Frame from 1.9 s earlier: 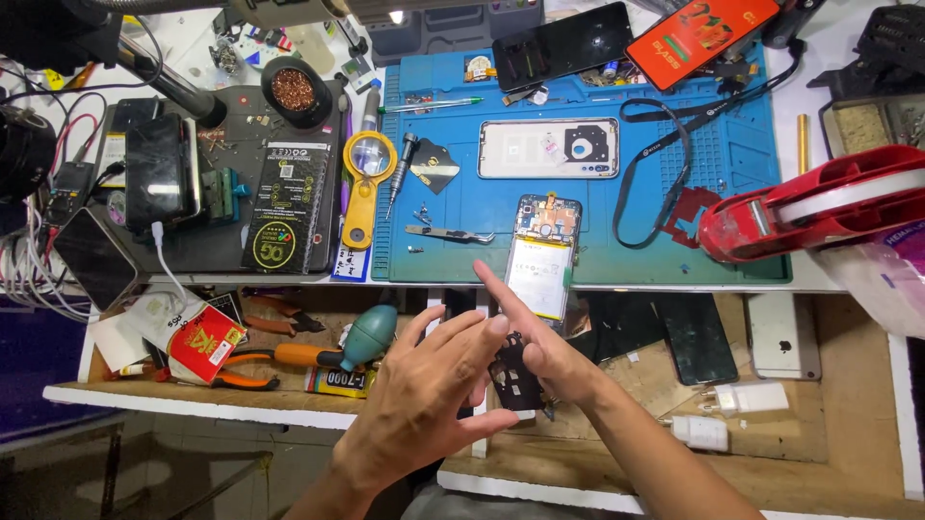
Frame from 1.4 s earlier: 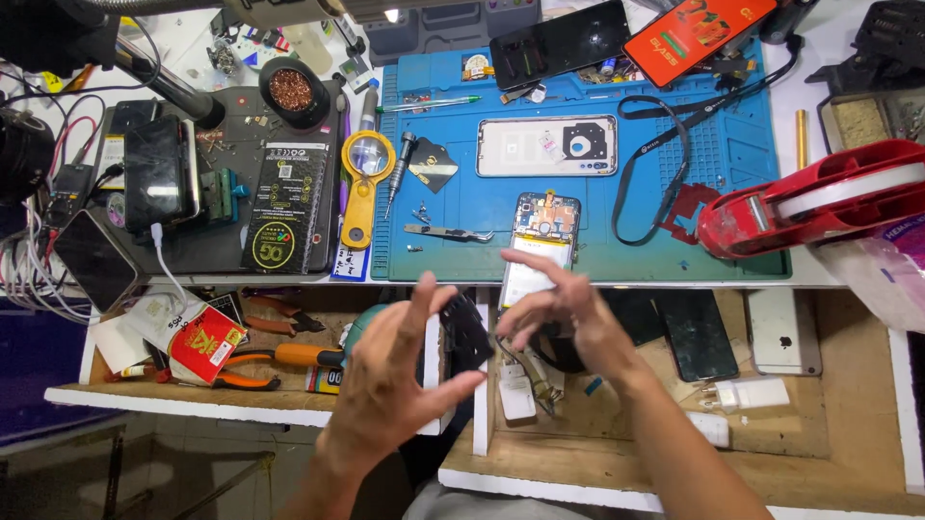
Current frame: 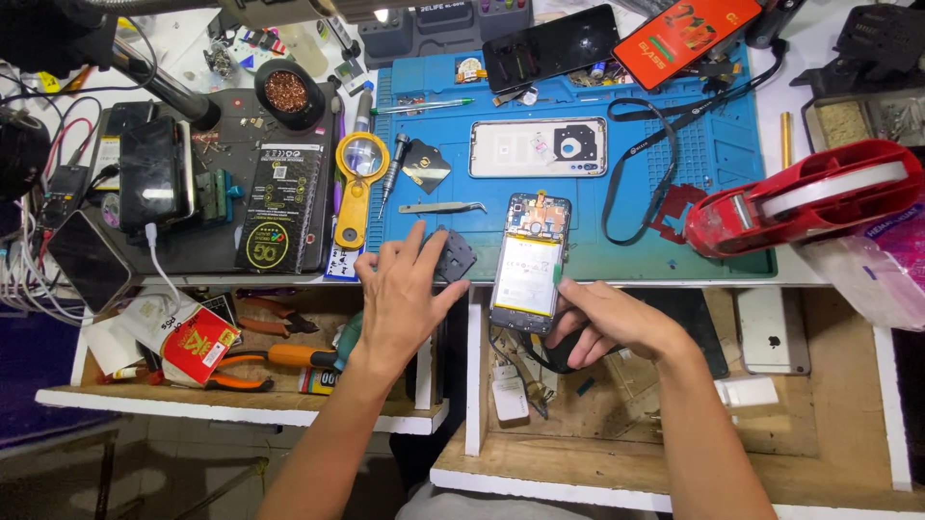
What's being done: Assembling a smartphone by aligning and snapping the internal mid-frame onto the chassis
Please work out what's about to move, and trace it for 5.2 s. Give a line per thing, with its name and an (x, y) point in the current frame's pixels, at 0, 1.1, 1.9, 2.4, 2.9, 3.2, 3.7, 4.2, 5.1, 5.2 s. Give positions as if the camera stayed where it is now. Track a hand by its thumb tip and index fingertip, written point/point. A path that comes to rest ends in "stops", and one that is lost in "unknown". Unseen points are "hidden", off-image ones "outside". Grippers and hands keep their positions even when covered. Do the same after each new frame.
opened smartphone chassis with battery: (530, 263) (522, 271) (502, 271) (508, 271) (552, 243) (569, 225) (560, 234) (550, 213) stops
left hand: (463, 284)/(441, 234) (504, 305)/(488, 268) (509, 289)/(488, 245) (511, 286)/(494, 240) (446, 265)/(425, 199) (293, 281)/(245, 218) (141, 321)/(58, 268) (749, 203)/(755, 166) (776, 201)/(764, 210) (761, 200)/(746, 210)
right hand: (559, 280)/(546, 318) (541, 289)/(527, 296) (508, 290)/(506, 271) (509, 295)/(513, 272) (548, 258)/(556, 237) (567, 247)/(578, 232) (560, 255)/(574, 237) (555, 264)/(558, 244) stops

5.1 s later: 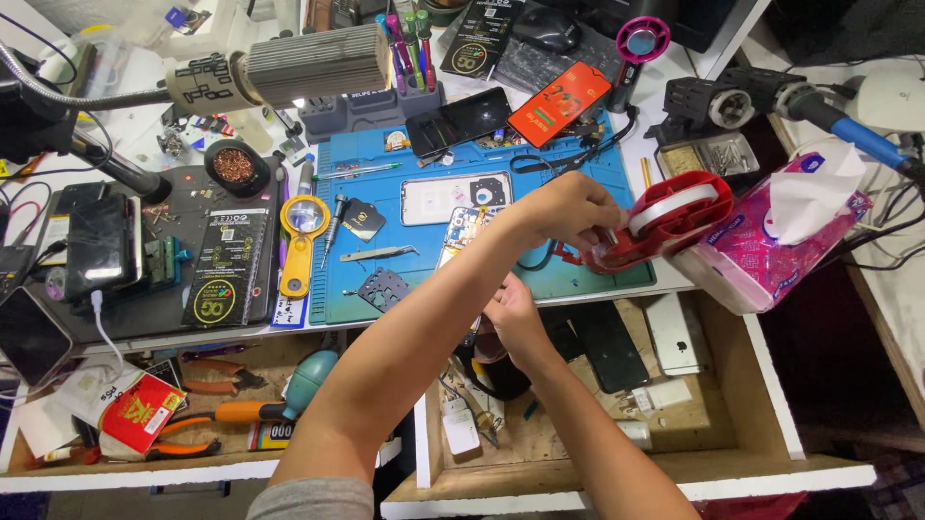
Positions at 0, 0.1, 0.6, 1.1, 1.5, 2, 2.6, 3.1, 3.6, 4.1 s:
opened smartphone chassis with battery: (461, 243) (460, 243) (464, 255) (469, 268) (462, 274) (448, 273) (445, 273) (442, 280) stops
piece of clear tape: (608, 235) (610, 236) (605, 232) (518, 255) (436, 276) (442, 295) (440, 295) hidden hidden hidden
left hand: (621, 219)/(618, 228) (611, 220)/(607, 229) (599, 233)/(592, 242) (579, 260)/(579, 255) (428, 276)/(424, 274) (440, 298)/(439, 293) (436, 295)/(434, 292) (424, 292)/(394, 269) (444, 296)/(431, 270) (445, 298)/(430, 272)
right hand: (470, 290)/(472, 277) (468, 288)/(470, 276) (470, 298)/(472, 281) (464, 289)/(467, 271) (458, 287)/(466, 273) (448, 297)/(454, 283) (443, 300)/(450, 286) stops

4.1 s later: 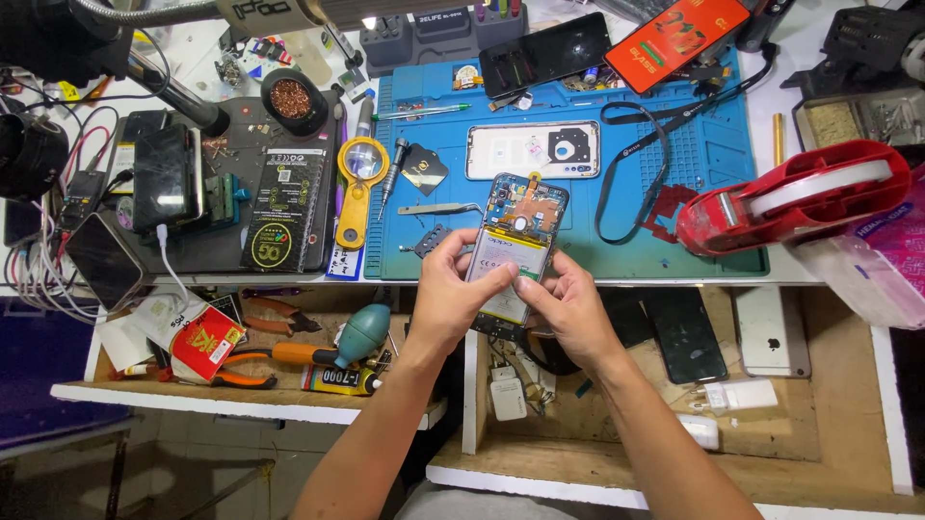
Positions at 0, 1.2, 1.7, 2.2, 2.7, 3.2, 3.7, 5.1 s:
opened smartphone chassis with battery: (513, 254) (514, 252) (502, 260) (509, 263) (557, 236) (542, 246) (539, 251) (509, 264)
black plastic mid-frame cover: (432, 243) (432, 243) (432, 243) (432, 243) (432, 243) (447, 252) (439, 240) (483, 301)
left hand: (518, 272)/(502, 240) (517, 282)/(499, 232) (492, 274)/(487, 241) (460, 273)/(459, 235) (450, 282)/(413, 206) (453, 285)/(421, 211) (452, 271)/(416, 207) (452, 330)/(453, 269)
right hand: (511, 279)/(516, 261) (522, 282)/(516, 259) (514, 283)/(512, 260) (515, 286)/(514, 256) (556, 252)/(573, 216) (542, 266)/(555, 227) (539, 272)/(555, 220) (508, 298)/(508, 307)

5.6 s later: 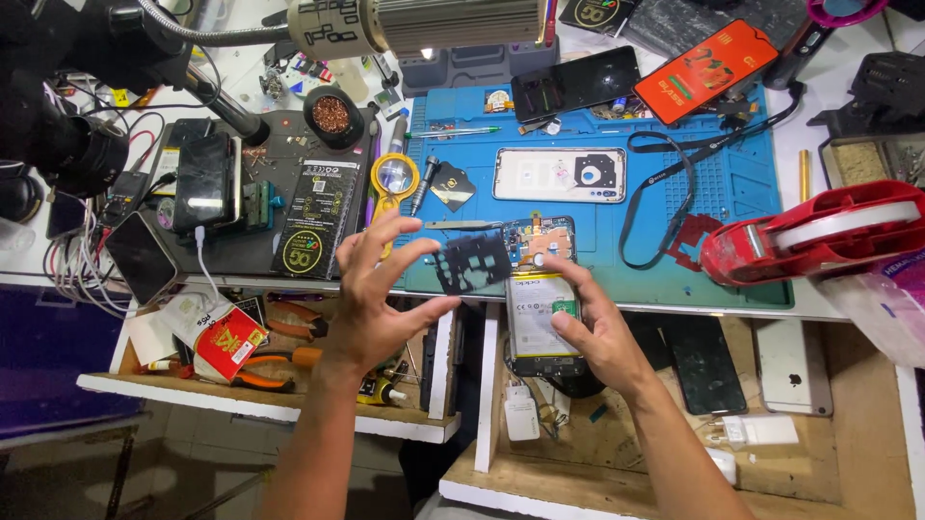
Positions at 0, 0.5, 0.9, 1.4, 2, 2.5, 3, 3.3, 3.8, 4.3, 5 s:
opened smartphone chassis with battery: (543, 295) (540, 303) (543, 311) (540, 317) (541, 316) (541, 315) (539, 314) (535, 318) (536, 324) stops
black plastic mid-frame cover: (473, 263) (509, 240) (489, 238) (444, 246) (446, 252) (477, 259) (464, 257) (512, 274) (528, 276) stops
left hand: (457, 303)/(438, 251) (495, 278)/(471, 223) (472, 279)/(447, 223) (432, 288)/(399, 238) (433, 297)/(398, 246) (465, 304)/(433, 249) (453, 302)/(420, 246) (497, 313)/(473, 261) (508, 310)/(492, 257) (513, 312)/(499, 259) (515, 314)/(499, 260)
right hand: (548, 325)/(538, 273) (568, 304)/(553, 254) (580, 296)/(561, 269) (575, 287)/(547, 268) (573, 288)/(549, 272) (573, 281)/(545, 269) (579, 291)/(546, 266) (578, 296)/(539, 269) (570, 293)/(536, 276) (570, 300)/(539, 281) (555, 295)/(538, 288)

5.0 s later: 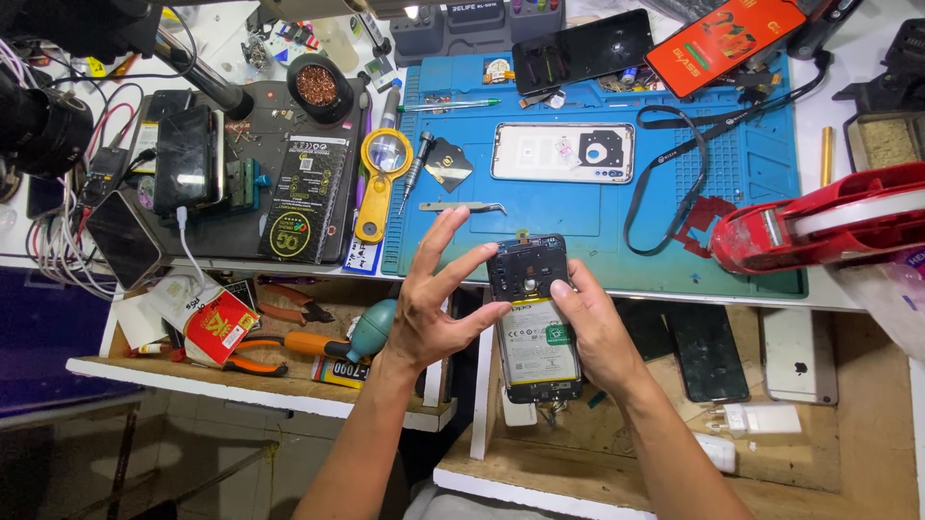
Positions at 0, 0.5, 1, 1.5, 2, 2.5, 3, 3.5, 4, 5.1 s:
opened smartphone chassis with battery: (536, 319) (534, 320) (535, 320) (533, 321) (533, 322) (535, 332) (534, 336) (523, 342) (523, 347) (530, 359)
black plastic mid-frame cover: (529, 272) (527, 271) (526, 271) (526, 272) (525, 273) (527, 281) (524, 285) (515, 295) (509, 308) (510, 316)
left hand: (513, 303)/(496, 246) (511, 301)/(494, 246) (510, 305)/(486, 234) (482, 263)/(491, 237) (489, 267)/(493, 244) (493, 278)/(495, 253) (489, 287)/(489, 257) (480, 300)/(483, 264) (521, 282)/(526, 277) (533, 286)/(536, 284)
right hand: (557, 283)/(538, 275) (554, 283)/(536, 277) (552, 282)/(537, 277) (549, 285)/(536, 282) (549, 285)/(539, 286) (547, 290)/(537, 290) (545, 293)/(535, 285) (533, 303)/(517, 294) (533, 311)/(517, 305) (532, 308)/(511, 298)

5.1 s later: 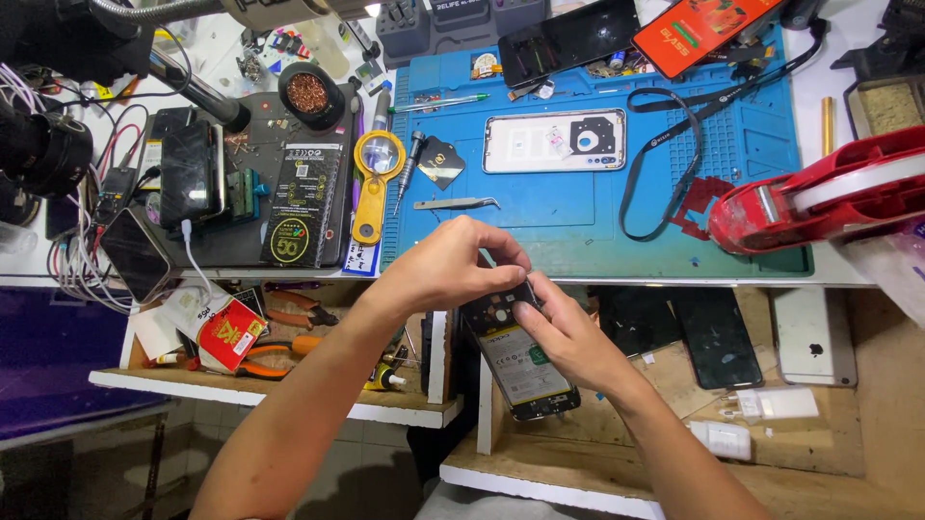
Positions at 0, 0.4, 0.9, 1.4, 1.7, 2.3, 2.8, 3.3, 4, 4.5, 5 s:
opened smartphone chassis with battery: (520, 350) (519, 349) (530, 319) (530, 308) (529, 309) (524, 314) (521, 323) (516, 331) (527, 340) (524, 338) (517, 342)
black plastic mid-frame cover: (499, 308) (496, 311) (521, 273) (535, 258) (533, 259) (528, 263) (523, 271) (514, 280) (518, 281) (516, 285) (510, 292)
left hand: (519, 276)/(523, 275) (517, 281)/(522, 277) (468, 248)/(470, 210) (497, 324)/(494, 269) (489, 299)/(488, 261) (496, 271)/(498, 254) (488, 274)/(494, 263) (481, 285)/(485, 277) (479, 295)/(490, 282) (482, 308)/(485, 288) (479, 310)/(481, 294)
right hand: (520, 298)/(500, 290) (518, 300)/(503, 298) (540, 278)/(523, 272) (551, 270)/(541, 250) (550, 265)/(541, 251) (546, 273)/(539, 256) (541, 281)/(532, 265) (533, 291)/(522, 277) (540, 288)/(521, 272) (537, 293)/(522, 277) (531, 299)/(516, 285)

